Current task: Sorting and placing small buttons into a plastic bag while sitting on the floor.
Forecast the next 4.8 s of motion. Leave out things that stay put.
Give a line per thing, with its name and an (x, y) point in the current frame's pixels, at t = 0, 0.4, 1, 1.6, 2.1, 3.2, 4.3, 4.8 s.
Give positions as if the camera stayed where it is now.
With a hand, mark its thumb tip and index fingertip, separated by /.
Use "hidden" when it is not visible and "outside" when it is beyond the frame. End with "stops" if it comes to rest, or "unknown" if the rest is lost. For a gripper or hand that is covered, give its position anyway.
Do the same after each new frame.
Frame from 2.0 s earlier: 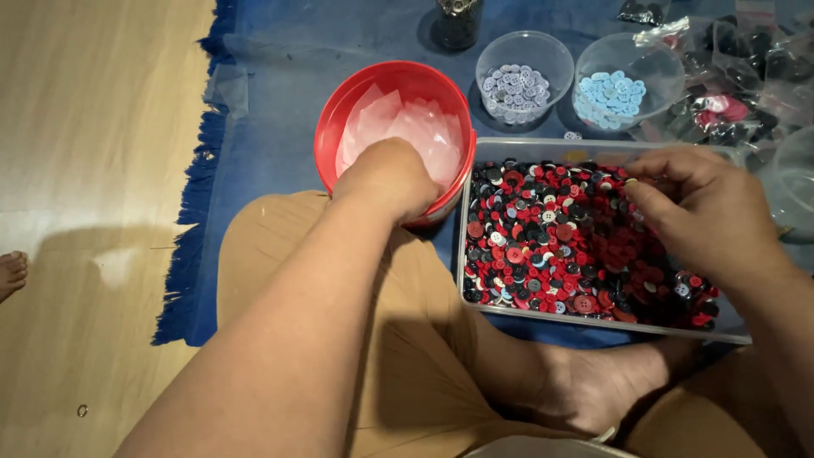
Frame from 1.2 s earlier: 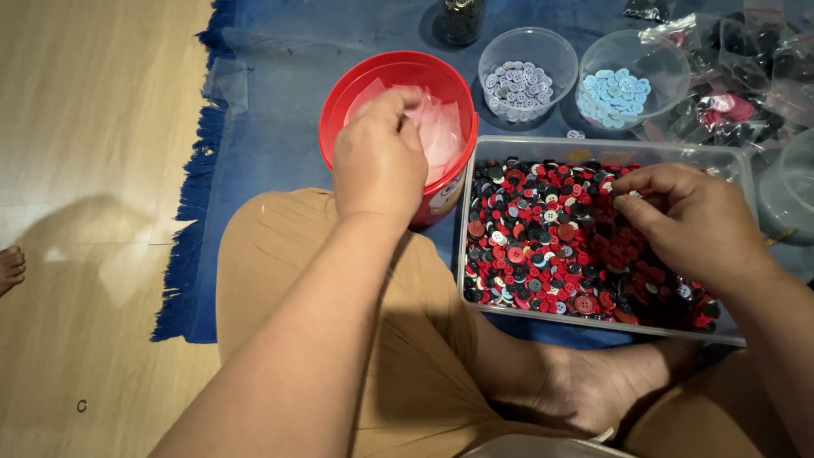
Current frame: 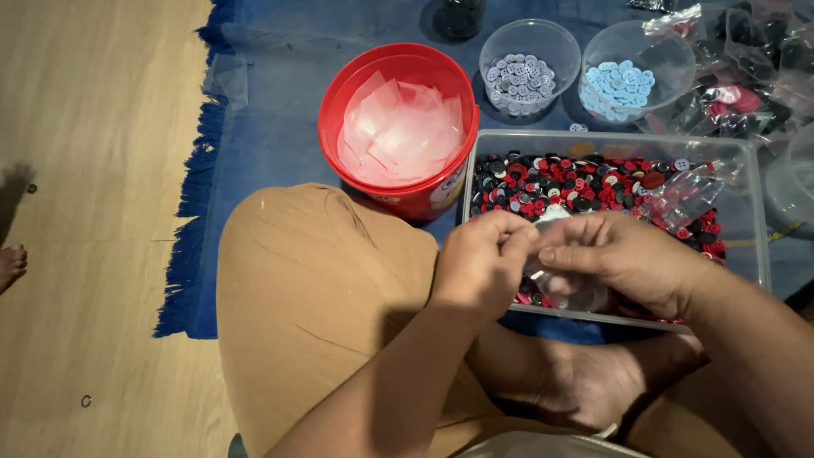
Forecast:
small clear plastic bag: (555, 254) (557, 268) (538, 273) (532, 261) (536, 271) (529, 251) (507, 229) (518, 234)
left hand: (526, 239)/(528, 242) (529, 243)/(528, 239) (549, 256)/(533, 229) (541, 281)/(532, 264) (545, 294)/(527, 292) (536, 270)/(529, 218) (517, 244)/(511, 212) (523, 252)/(514, 217)
right hand: (552, 260)/(535, 255) (554, 256)/(543, 263) (561, 249)/(552, 254) (555, 267)/(548, 270) (560, 277)/(543, 279) (560, 271)/(537, 264) (630, 257)/(597, 256) (583, 267)/(578, 259)

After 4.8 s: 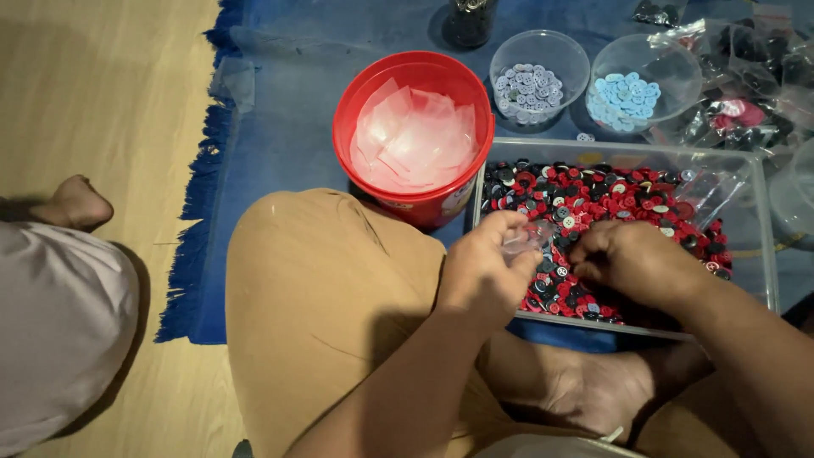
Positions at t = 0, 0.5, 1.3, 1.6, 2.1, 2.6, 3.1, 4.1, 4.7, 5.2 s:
small clear plastic bag: (527, 240) (540, 256) (533, 247) (537, 251) (530, 259) (537, 256) (539, 258) (536, 245) (538, 249) (549, 262)
left hand: (531, 259)/(522, 224) (545, 279)/(543, 236) (540, 268)/(530, 227) (540, 273)/(536, 229) (541, 279)/(539, 235) (541, 277)/(538, 232) (544, 282)/(540, 237) (535, 269)/(534, 222) (537, 273)/(536, 228) (545, 293)/(547, 239)
right hand: (587, 274)/(581, 266) (577, 247)/(565, 235) (584, 247)/(576, 242) (629, 231)/(609, 223) (553, 268)/(536, 259) (611, 212)/(603, 183) (636, 254)/(626, 265) (644, 251)/(640, 243) (623, 280)/(605, 280) (622, 270)/(615, 269)

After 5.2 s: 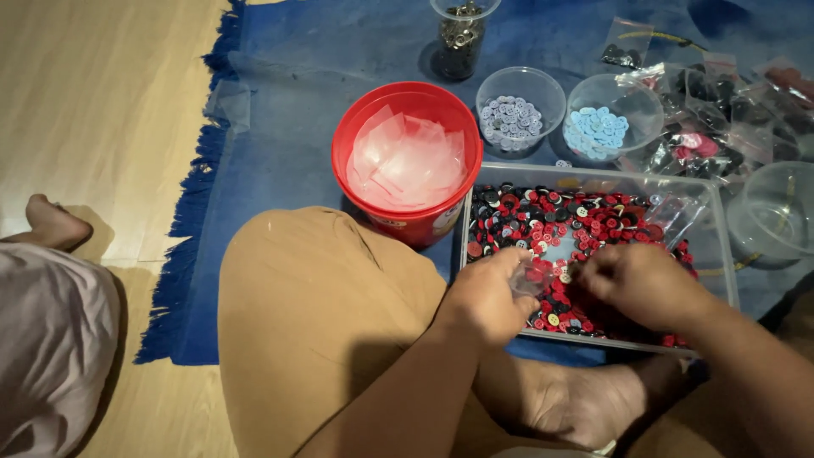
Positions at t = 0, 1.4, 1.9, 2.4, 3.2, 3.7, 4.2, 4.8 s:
small clear plastic bag: (529, 277) (511, 257) (529, 270) (527, 272) (529, 273) (517, 282) (523, 272) (525, 273)
black button: hidden hidden hidden (620, 234) (585, 248) hidden hidden hidden
left hand: (526, 306)/(526, 255) (515, 274)/(507, 237) (529, 294)/(527, 255) (528, 294)/(526, 255) (525, 299)/(526, 255) (522, 298)/(528, 263) (520, 294)/(523, 254) (520, 294)/(523, 256)
right hand: (594, 286)/(588, 284) (622, 265)/(604, 245) (594, 270)/(590, 256) (637, 231)/(633, 242) (599, 244)/(587, 242) (535, 289)/(521, 279) (624, 270)/(612, 244) (570, 268)/(559, 249)

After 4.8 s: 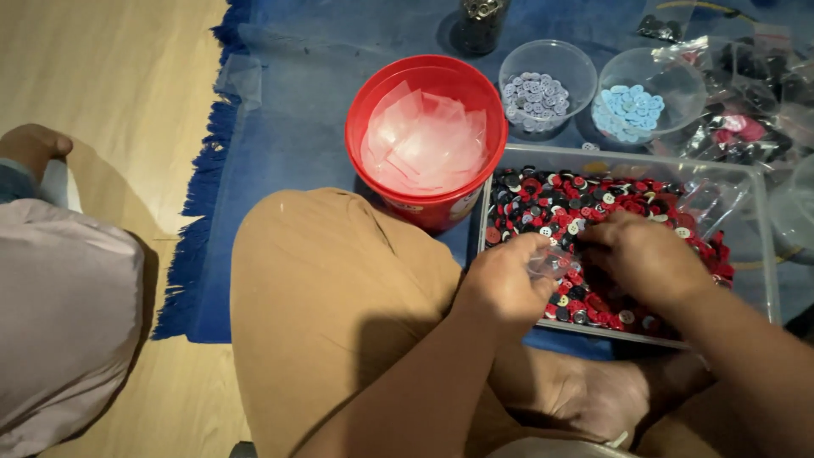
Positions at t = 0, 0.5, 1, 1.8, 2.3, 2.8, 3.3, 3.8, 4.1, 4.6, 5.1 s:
right hand: (594, 258)/(584, 238) (654, 230)/(649, 217) (641, 221)/(635, 223) (597, 256)/(584, 239) (620, 243)/(616, 242) (583, 254)/(584, 244) (600, 237)/(595, 233) (578, 269)/(563, 271) (568, 285)/(552, 276) (636, 225)/(628, 216) (615, 232)/(607, 222)

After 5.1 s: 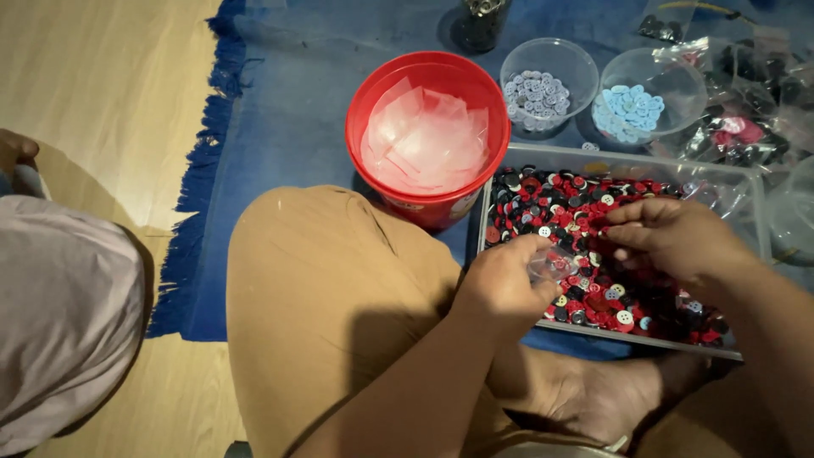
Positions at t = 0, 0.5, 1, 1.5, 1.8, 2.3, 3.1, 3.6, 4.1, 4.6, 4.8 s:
small clear plastic bag: (549, 265) (553, 266) (552, 262) (553, 263) (548, 262) (538, 269) (548, 258) (535, 248) (548, 249) stops
black button: hidden hidden (591, 240) (591, 231) (552, 249) hidden hidden hidden hidden hidden hidden
left hand: (549, 289)/(549, 247) (548, 290)/(548, 247) (545, 288)/(544, 245) (551, 291)/(547, 248) (551, 288)/(545, 243) (555, 287)/(540, 269) (540, 272)/(543, 253) (580, 271)/(545, 239) (566, 278)/(551, 234) stops
right hand: (618, 232)/(610, 222) (591, 241)/(586, 232) (605, 227)/(599, 229) (608, 227)/(604, 227) (570, 255)/(563, 259) (562, 271)/(556, 268) (591, 255)/(577, 248) (508, 260)/(502, 193) (626, 287)/(609, 274) (650, 254)/(635, 244) (652, 249)/(636, 235)

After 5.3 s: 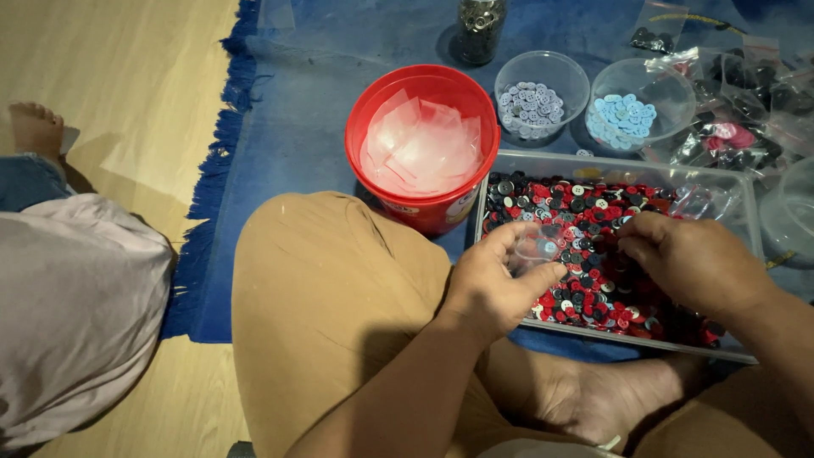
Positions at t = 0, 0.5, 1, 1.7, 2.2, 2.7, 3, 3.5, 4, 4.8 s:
small clear plastic bag: (537, 247) (535, 243) (551, 256) (531, 239) (532, 246) (534, 245) (533, 244) (539, 246) (532, 272) (544, 249)
left hand: (556, 274)/(539, 229) (554, 269)/(542, 229) (565, 290)/(551, 234) (537, 258)/(532, 222) (536, 266)/(537, 231) (540, 266)/(536, 230) (538, 266)/(533, 230) (543, 273)/(535, 232) (542, 288)/(544, 249) (546, 271)/(541, 238)
right hand: (632, 247)/(633, 242) (642, 236)/(628, 231) (642, 234)/(628, 226) (608, 287)/(597, 283) (602, 282)/(585, 272) (590, 276)/(593, 274) (603, 249)/(587, 241) (598, 236)/(593, 247) (556, 285)/(546, 273) (608, 236)/(603, 242)

